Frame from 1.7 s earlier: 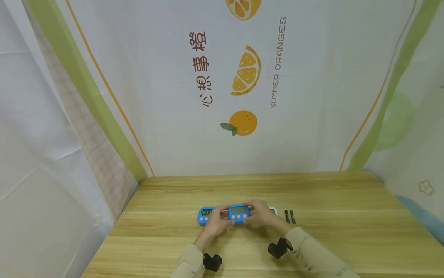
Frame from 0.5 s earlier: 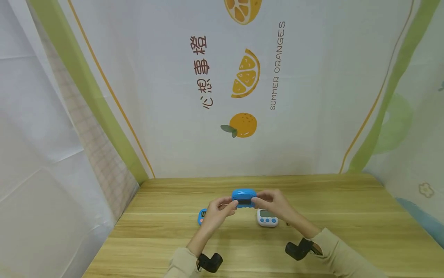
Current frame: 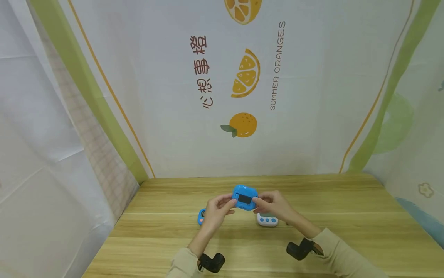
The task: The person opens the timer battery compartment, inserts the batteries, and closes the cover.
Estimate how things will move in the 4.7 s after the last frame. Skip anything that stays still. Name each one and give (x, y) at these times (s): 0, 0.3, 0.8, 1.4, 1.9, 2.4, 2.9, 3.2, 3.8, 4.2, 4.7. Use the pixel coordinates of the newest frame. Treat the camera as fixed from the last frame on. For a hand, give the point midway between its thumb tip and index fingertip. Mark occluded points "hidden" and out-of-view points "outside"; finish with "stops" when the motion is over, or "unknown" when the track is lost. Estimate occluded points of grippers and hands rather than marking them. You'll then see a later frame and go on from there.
blue digital timer: (245, 198) (246, 207) (245, 206) (244, 205) (245, 205) (246, 205) (250, 209) (251, 211) (249, 210) (248, 211) (235, 209)
blue battery cover: (243, 206) (253, 203) (253, 205) (251, 205) (251, 205) (252, 205) (257, 209) (259, 212) (258, 211) (259, 207) (253, 223)
left hand: (232, 198) (236, 201) (236, 197) (236, 199) (236, 199) (238, 199) (243, 203) (244, 205) (241, 203) (239, 203) (226, 203)
right hand: (251, 202) (248, 202) (248, 203) (246, 198) (246, 199) (247, 199) (252, 204) (253, 206) (253, 204) (254, 203) (247, 220)

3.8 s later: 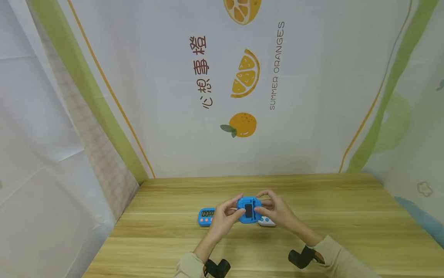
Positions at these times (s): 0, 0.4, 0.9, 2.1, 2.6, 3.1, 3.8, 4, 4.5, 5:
blue digital timer: (248, 210) (248, 211) (234, 209) (236, 208) (237, 209) (239, 209) stops
blue battery cover: (257, 210) (259, 206) (253, 223) (242, 243) stops
black AAA battery: hidden hidden (292, 219) (292, 219) (292, 219) (292, 217) (290, 206) (282, 203) (260, 204) (250, 208)
left hand: (240, 202) (239, 203) (226, 203) (226, 201) (228, 202) (229, 202) (231, 204) stops
right hand: (253, 204) (253, 203) (246, 220) (246, 225) (280, 209) (289, 217) (286, 207) (277, 204) (256, 206) (248, 208)

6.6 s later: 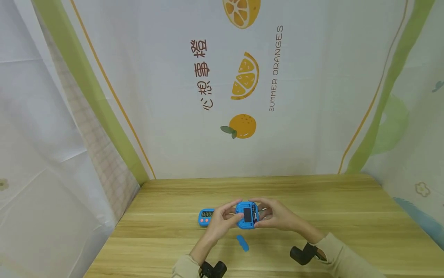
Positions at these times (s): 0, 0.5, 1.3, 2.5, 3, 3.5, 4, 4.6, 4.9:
blue digital timer: (247, 215) (246, 212) (237, 208) (235, 209) (234, 210) (235, 209) (238, 212) stops
blue battery cover: (243, 242) (243, 242) (243, 242) (244, 241) (249, 242) (255, 224) (250, 209) stops
black AAA battery: (255, 213) (253, 210) (244, 207) (242, 207) (241, 208) (242, 208) (245, 211) hidden hidden
left hand: (239, 207) (237, 206) (228, 203) (226, 202) (225, 203) (226, 202) (229, 205) stops
right hand: (248, 213) (247, 209) (245, 213) (239, 243) (242, 239) (248, 219) (246, 204) stops

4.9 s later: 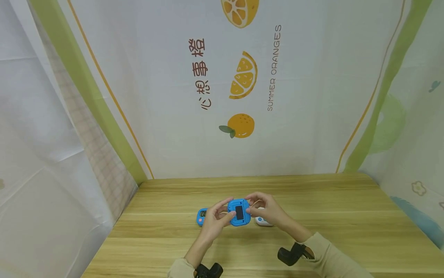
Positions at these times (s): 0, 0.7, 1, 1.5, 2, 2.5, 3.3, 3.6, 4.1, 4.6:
left hand: (231, 206) (232, 208) (234, 210) (231, 209) (228, 208) (232, 206) (228, 211) stops
right hand: (243, 206) (242, 212) (244, 215) (244, 216) (246, 208) (243, 212) (237, 211) stops

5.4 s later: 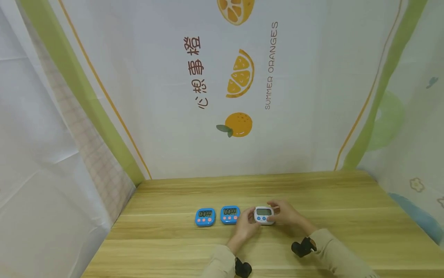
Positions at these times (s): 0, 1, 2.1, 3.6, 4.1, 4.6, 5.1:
white digital timer: (264, 215) (257, 204) (247, 193) (247, 208) (249, 208) (248, 209) (252, 212)
left hand: (255, 216) (248, 204) (235, 194) (240, 200) (242, 202) (242, 203) (245, 206)
right hand: (264, 212) (260, 205) (252, 196) (252, 200) (251, 203) stops

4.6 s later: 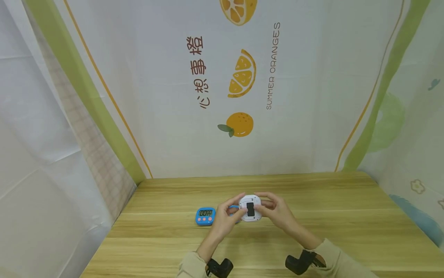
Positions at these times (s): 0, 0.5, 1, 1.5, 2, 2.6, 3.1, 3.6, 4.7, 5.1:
white battery cover: (257, 208) (260, 209) (260, 212) (259, 209) (264, 207) (261, 235) stops
right hand: (251, 202) (253, 202) (252, 206) (253, 206) (259, 204) (255, 232) (255, 234) (266, 214) (273, 215) (272, 216)

